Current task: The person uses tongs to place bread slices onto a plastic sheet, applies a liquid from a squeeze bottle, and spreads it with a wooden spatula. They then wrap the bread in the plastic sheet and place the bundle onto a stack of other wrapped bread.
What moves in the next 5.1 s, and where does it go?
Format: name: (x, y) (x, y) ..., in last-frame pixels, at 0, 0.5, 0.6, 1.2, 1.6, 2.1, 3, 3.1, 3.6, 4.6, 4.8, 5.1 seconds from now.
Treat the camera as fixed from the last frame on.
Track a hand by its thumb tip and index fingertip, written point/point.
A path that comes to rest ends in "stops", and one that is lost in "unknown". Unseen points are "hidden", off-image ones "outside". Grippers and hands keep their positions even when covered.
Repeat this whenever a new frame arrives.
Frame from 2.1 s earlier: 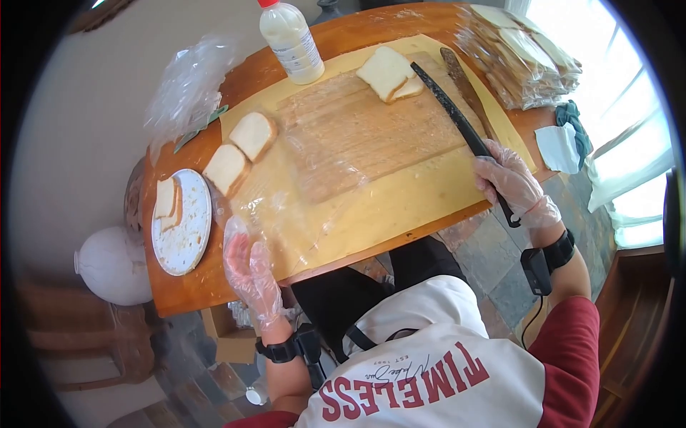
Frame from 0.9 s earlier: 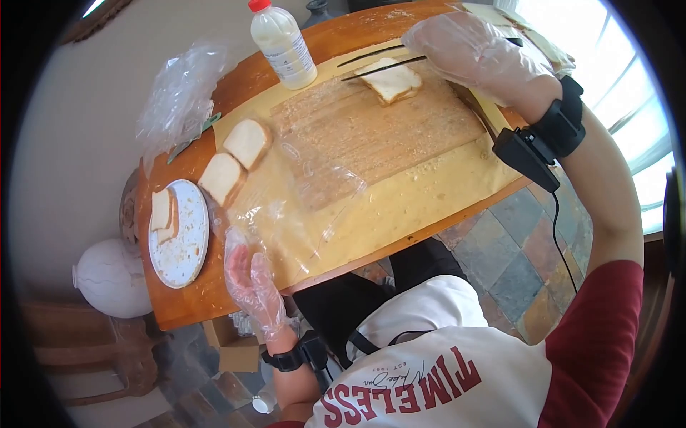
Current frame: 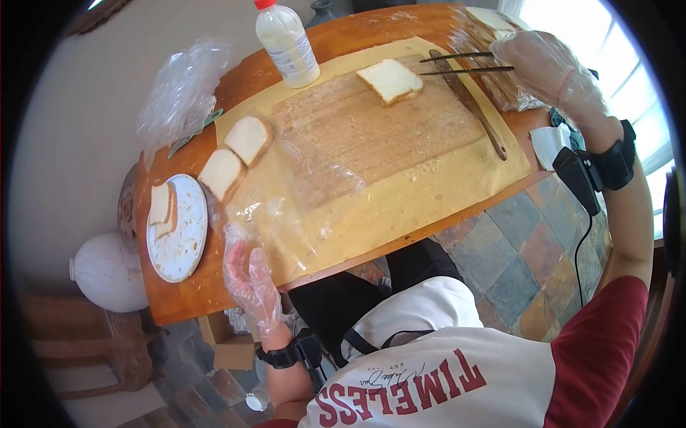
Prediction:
black tongs: (488, 62) (385, 53) (383, 49) (424, 23) (442, 47) (434, 42) (468, 148) (468, 151) (478, 164) (478, 220) (478, 220) (500, 216)
two-slice white bread sandwich: (390, 81) (390, 80) (390, 80) (391, 81) (391, 81) (391, 81) (391, 80) (386, 81) (394, 90) (421, 123) stops
right hand: (517, 54)/(502, 45) (411, 37)/(394, 25) (411, 35)/(395, 22) (446, 38)/(436, 22) (459, 47)/(451, 35) (459, 53)/(458, 40) (467, 168)/(473, 178) (466, 172)/(470, 175) (480, 190)/(475, 185) (489, 257)/(479, 250) (488, 256)/(478, 249) (507, 252)/(498, 244)

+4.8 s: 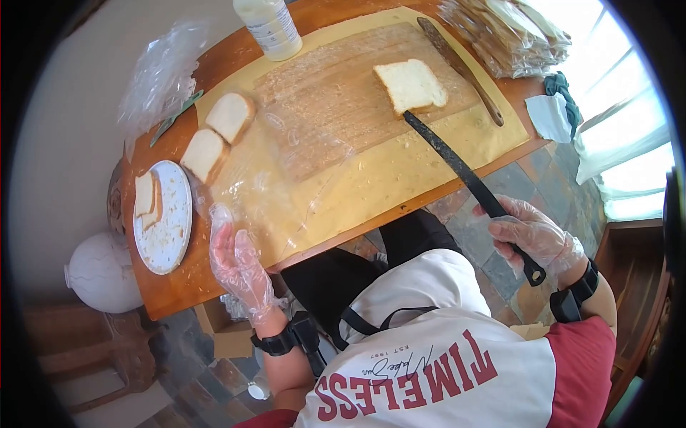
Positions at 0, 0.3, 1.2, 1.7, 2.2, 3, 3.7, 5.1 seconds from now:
black tongs: (478, 186) (501, 183) (501, 173) (496, 180) (504, 189) (504, 196) (489, 175) (494, 141)
two-slice white bread sandwich: (411, 87) (412, 87) (411, 87) (410, 88) (423, 95) (435, 97) (421, 88) (416, 77)
clear plastic sheet: (272, 172) (273, 172) (274, 172) (273, 174) (272, 174) (273, 174) (254, 181) (245, 188)
left hand: (243, 234)/(226, 225) (241, 234)/(230, 225) (240, 235)/(229, 225) (239, 235)/(229, 226) (238, 235)/(228, 225) (239, 234)/(229, 225) (244, 235)/(230, 226) (268, 237)/(232, 218)
right hand: (491, 225)/(479, 218) (511, 220)/(500, 212) (504, 207)/(499, 202) (497, 212)/(493, 206) (509, 225)/(501, 214) (511, 233)/(498, 223) (500, 222)/(490, 206) (508, 191)/(495, 172)

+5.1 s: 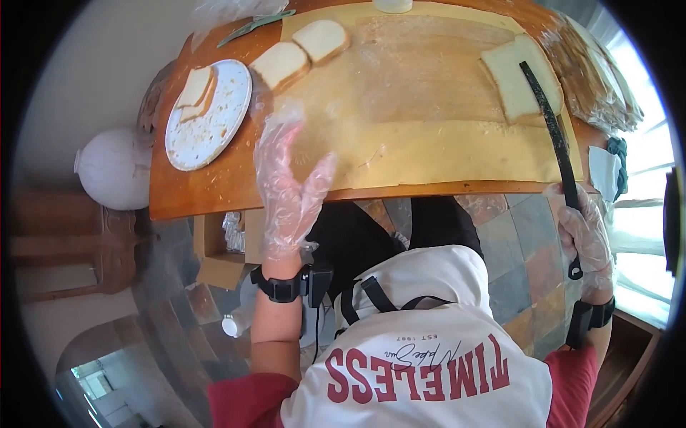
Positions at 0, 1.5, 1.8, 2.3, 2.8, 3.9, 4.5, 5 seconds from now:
black tongs: (564, 164) (448, 171) (420, 136) (454, 161) (442, 165) (370, 137) (534, 174) (560, 76)
two-slice white bread sandwich: (520, 78) (378, 97) (357, 68) (353, 71) (345, 66) (352, 63) stops
clear plastic sheet: (327, 102) (333, 114) (329, 106) (329, 108) (326, 107) (329, 98) (346, 99) (347, 97)
left hand: (330, 160)/(300, 126) (303, 140)/(307, 132) (303, 142)/(306, 134) (304, 144)/(305, 137) (304, 143)/(304, 139) (307, 142)/(309, 135) (317, 151)/(316, 143) (319, 159)/(318, 153)
right hand: (562, 211)/(555, 191) (465, 203)/(440, 204) (420, 149)/(404, 159) (459, 199)/(447, 192) (448, 206)/(436, 201) (359, 150)/(376, 164) (547, 216)/(542, 208) (559, 96)/(566, 92)

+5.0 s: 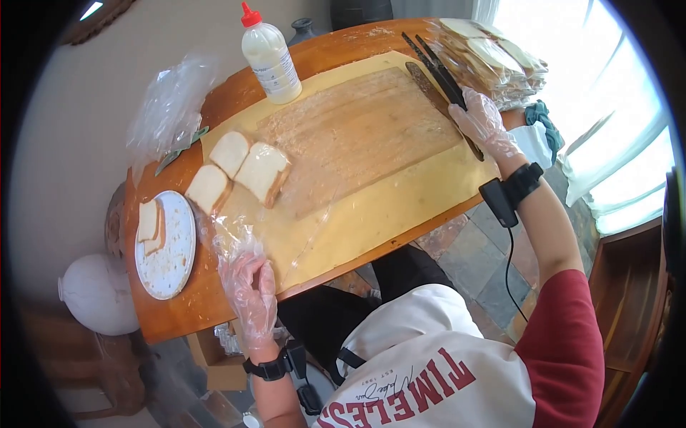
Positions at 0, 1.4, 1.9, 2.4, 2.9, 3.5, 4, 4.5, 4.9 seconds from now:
black tongs: (449, 88) (443, 95) (447, 48) (181, 195) (169, 208) (173, 217) (171, 214) (167, 200) (161, 202)
white bread slice: (154, 238) (154, 238) (154, 238) (154, 238) (154, 239) (154, 242) (153, 241) (146, 232) (135, 230)
wooden spatula: (439, 105) (423, 108) (407, 96) stops
clear plastic sheet: (268, 207) (262, 210) (242, 224) (235, 234) (229, 241) (229, 239) stops
left hand: (264, 267)/(261, 263) (264, 271)/(259, 269) (250, 274)/(245, 268) (244, 273)/(240, 269) (241, 272)/(236, 270) stops
right hand: (454, 108)/(461, 98) (460, 117)/(462, 106) (456, 88)/(455, 69) (204, 189)/(181, 174) (177, 206)/(172, 200) (182, 210)/(179, 204) (176, 209)/(183, 204) (174, 198)/(170, 190) (167, 215)/(173, 207)

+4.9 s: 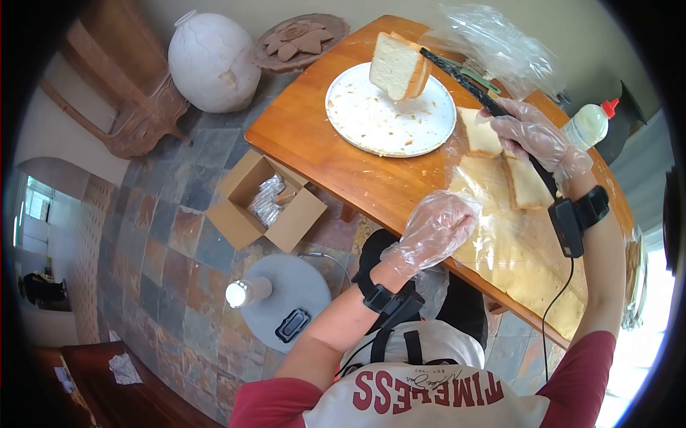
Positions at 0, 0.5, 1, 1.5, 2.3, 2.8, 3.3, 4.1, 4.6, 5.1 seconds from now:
black tongs: (493, 109) (599, 265) (595, 292) (603, 281) (602, 267) (598, 277) (592, 282) (593, 275) (604, 297) (600, 280)
white bread slice: (413, 66) (589, 196) (592, 237) (596, 231) stops
white bread slice: (394, 66) (576, 180) (582, 219) (578, 211) (578, 211) (578, 211) (576, 209) (572, 206) (599, 239) (588, 224)
right hand: (493, 124)/(485, 120) (597, 276)/(587, 266) (594, 295)/(585, 293) (597, 293)/(595, 300) (597, 285)/(609, 271) (593, 282)/(594, 282) (585, 284)/(584, 291) (585, 280)/(583, 283) (598, 299)/(595, 304) (596, 293)/(598, 285)

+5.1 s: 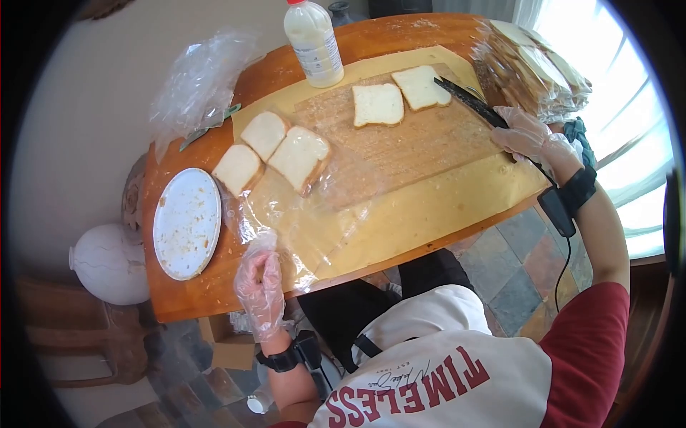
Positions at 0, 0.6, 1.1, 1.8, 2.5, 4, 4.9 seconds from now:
black tongs: (491, 117) (464, 123) (459, 129) (543, 131) (510, 95) (534, 107) (534, 107)
squeeze bottle with red cap: (314, 43) (314, 43) (314, 43) (315, 39) (300, 34) (346, 77) (354, 33)
wooden spatula: (493, 88) (493, 88) (493, 88) (493, 88) (493, 88) (484, 90) (471, 107)
clear plastic sheet: (293, 197) (292, 196) (293, 198) (309, 216) stops
left hand: (272, 260)/(269, 258) (272, 259)/(269, 258) (271, 260)/(270, 258) (330, 53)/(286, 35) (324, 51)/(299, 27) (338, 102)/(333, 57) (372, 38)/(384, 38)
right hand: (498, 135)/(497, 121) (487, 136)/(481, 118) (480, 142)/(470, 122) (525, 167)/(509, 159) (493, 108)/(497, 99) (515, 137)/(506, 117) (506, 148)/(496, 126)

